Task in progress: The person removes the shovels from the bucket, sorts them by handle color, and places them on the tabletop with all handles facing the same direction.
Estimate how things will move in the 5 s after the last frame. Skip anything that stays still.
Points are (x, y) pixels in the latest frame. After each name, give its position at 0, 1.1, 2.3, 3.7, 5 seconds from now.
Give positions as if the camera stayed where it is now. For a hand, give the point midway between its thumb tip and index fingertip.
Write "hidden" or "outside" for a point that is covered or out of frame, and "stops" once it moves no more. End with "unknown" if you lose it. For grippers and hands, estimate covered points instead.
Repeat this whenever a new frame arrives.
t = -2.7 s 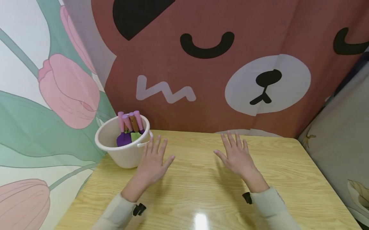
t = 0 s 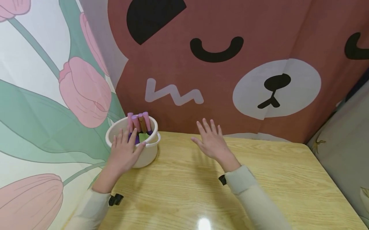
white plastic bucket: (135, 142) (135, 142) (135, 142) (137, 142) (148, 145)
purple shovel with pink handle: (149, 127) (149, 127) (149, 127) (149, 126) (160, 129)
left hand: (141, 135) (128, 132) (121, 128) (120, 129) (134, 134)
right hand: (196, 129) (179, 125) (163, 122) (150, 125) (164, 128)

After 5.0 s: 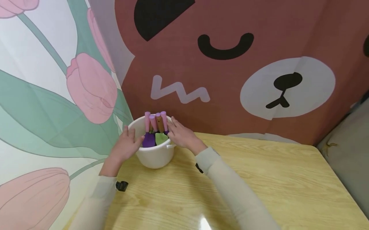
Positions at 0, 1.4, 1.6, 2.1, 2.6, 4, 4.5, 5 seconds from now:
white plastic bucket: (153, 144) (169, 146) (172, 147) (178, 148) (184, 149) (199, 153) (204, 155) (209, 155)
purple shovel with pink handle: (165, 127) (181, 132) (184, 132) (191, 134) (197, 136) (224, 142) stops
left hand: (139, 132) (154, 136) (157, 136) (164, 137) (170, 139) (186, 142) (193, 143) (197, 143)
right hand: (169, 127) (186, 130) (190, 131) (197, 132) (203, 134) (221, 139) unknown

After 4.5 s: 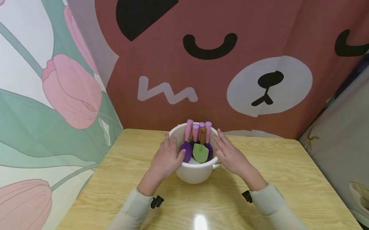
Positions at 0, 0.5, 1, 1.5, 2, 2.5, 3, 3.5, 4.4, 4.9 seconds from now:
white plastic bucket: (194, 155) (198, 155) (201, 155) stops
purple shovel with pink handle: (208, 142) (208, 142) (208, 142) (208, 142) (208, 142) (208, 142) (208, 142) (220, 139) (219, 132) (220, 124)
left hand: (182, 143) (186, 144) (189, 144) stops

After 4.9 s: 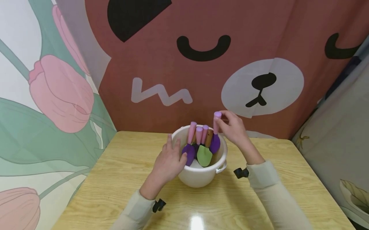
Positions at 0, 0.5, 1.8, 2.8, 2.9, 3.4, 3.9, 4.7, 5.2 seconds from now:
purple shovel with pink handle: (216, 134) (217, 125) (234, 110) (248, 117) (249, 119) (249, 125) (248, 132) (247, 138) (245, 140)
right hand: (218, 116) (220, 106) (245, 87) (271, 103) (273, 105) (273, 116) (272, 127) (270, 135) (267, 138)

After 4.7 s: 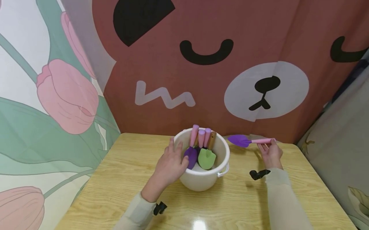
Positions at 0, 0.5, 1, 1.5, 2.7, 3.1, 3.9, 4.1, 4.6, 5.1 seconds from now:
purple shovel with pink handle: (251, 141) (249, 144) (247, 146) stops
right hand: (274, 139) (271, 141) (269, 143) (269, 144) (268, 145) (269, 144) (271, 138) (270, 133) (265, 124) (258, 118)

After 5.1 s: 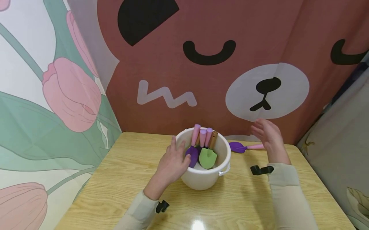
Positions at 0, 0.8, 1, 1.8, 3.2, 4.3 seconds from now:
right hand: (259, 118) (251, 114) (249, 114) (238, 119) (225, 125) (219, 131)

